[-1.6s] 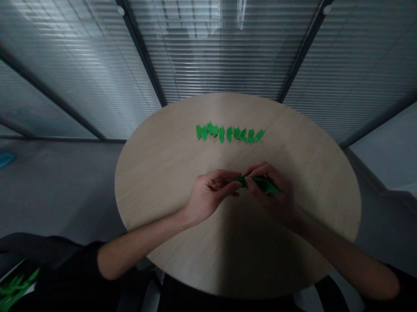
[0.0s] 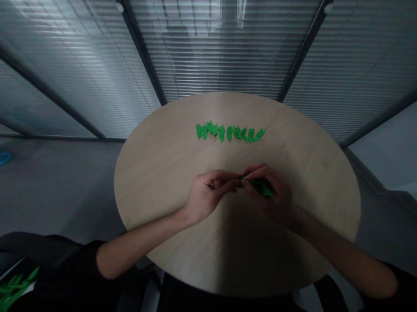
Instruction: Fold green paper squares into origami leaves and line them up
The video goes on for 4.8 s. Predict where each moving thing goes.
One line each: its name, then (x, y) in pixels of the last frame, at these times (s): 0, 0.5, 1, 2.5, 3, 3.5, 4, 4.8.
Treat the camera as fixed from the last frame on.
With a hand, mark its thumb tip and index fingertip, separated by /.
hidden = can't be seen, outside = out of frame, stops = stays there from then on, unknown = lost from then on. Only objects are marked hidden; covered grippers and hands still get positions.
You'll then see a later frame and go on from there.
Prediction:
green folded origami paper: (256, 185) (255, 182) (255, 181) (252, 179) (250, 179) stops
left hand: (242, 184)/(241, 180) (242, 183)/(239, 181) (242, 184)/(239, 182) (231, 176)/(237, 172) (237, 180)/(237, 175) (237, 181)/(236, 176) (237, 182)/(234, 177) (235, 177)/(234, 176)
right hand: (244, 183)/(246, 183) (245, 180)/(248, 181) (245, 179)/(248, 177) (246, 177)/(246, 177) (243, 179)/(244, 179) (242, 179)/(244, 175) stops

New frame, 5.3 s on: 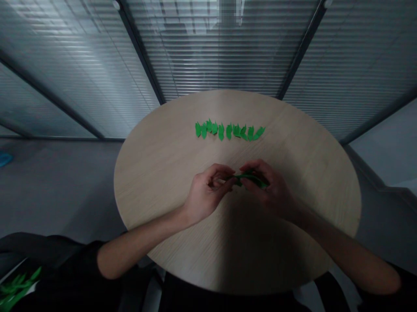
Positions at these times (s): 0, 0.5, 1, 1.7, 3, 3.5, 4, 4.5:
green folded origami paper: (246, 178) (244, 178) (243, 178) (240, 178) (235, 176) (236, 174) (232, 184) (229, 186)
left hand: (237, 180)/(233, 175) (235, 181)/(233, 177) (235, 182)/(233, 177) (236, 183)/(236, 177) (232, 180)/(230, 180) (234, 183)/(231, 171) (235, 193)/(236, 178) (232, 193)/(238, 182)
right hand: (241, 178)/(240, 173) (242, 179)/(241, 174) (240, 179)/(241, 173) (240, 181)/(239, 173) (240, 183)/(240, 173) (243, 179)/(244, 175) (240, 187)/(244, 182) (242, 184)/(240, 184)

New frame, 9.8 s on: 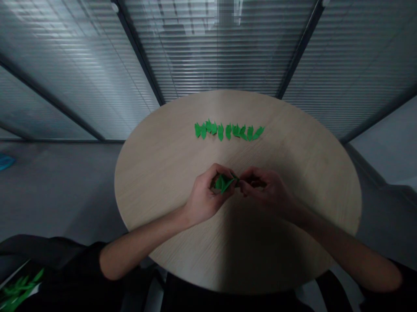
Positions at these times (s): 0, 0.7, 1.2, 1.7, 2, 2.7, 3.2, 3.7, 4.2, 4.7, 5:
green folded origami paper: (225, 182) (225, 182) (228, 183) (229, 182) (229, 182) (233, 185) (235, 179) stops
left hand: (234, 186)/(230, 180) (234, 185)/(230, 181) (236, 188)/(232, 181) (237, 194)/(238, 175) (235, 193)/(241, 171) (236, 197)/(246, 164) (234, 192)/(237, 169) (234, 189)/(233, 180) (237, 194)/(238, 185) (236, 192)/(236, 182) (238, 190)/(235, 179)
right hand: (238, 184)/(238, 187) (237, 183)/(238, 185) (238, 183)/(238, 186) (238, 180)/(238, 183) (236, 182)/(235, 184) (239, 183)/(235, 181) (241, 178)/(239, 178) (240, 178)/(239, 178) (238, 181)/(239, 181) (240, 178)/(233, 178) (239, 179)/(233, 178)

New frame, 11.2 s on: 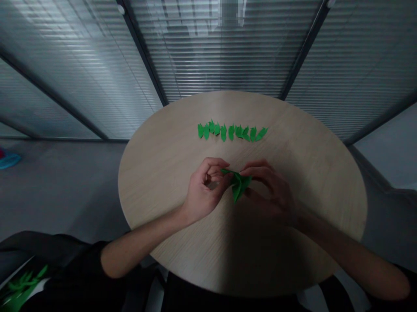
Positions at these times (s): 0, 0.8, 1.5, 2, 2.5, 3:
green folded origami paper: (239, 184) (244, 183) (247, 185) stops
left hand: (232, 176)/(228, 169) (234, 184)/(234, 174) (236, 190)/(239, 179) (235, 188)/(238, 179) (238, 188)/(239, 181) (237, 188)/(240, 183)
right hand: (244, 190)/(240, 177) (243, 187)/(245, 186) stops

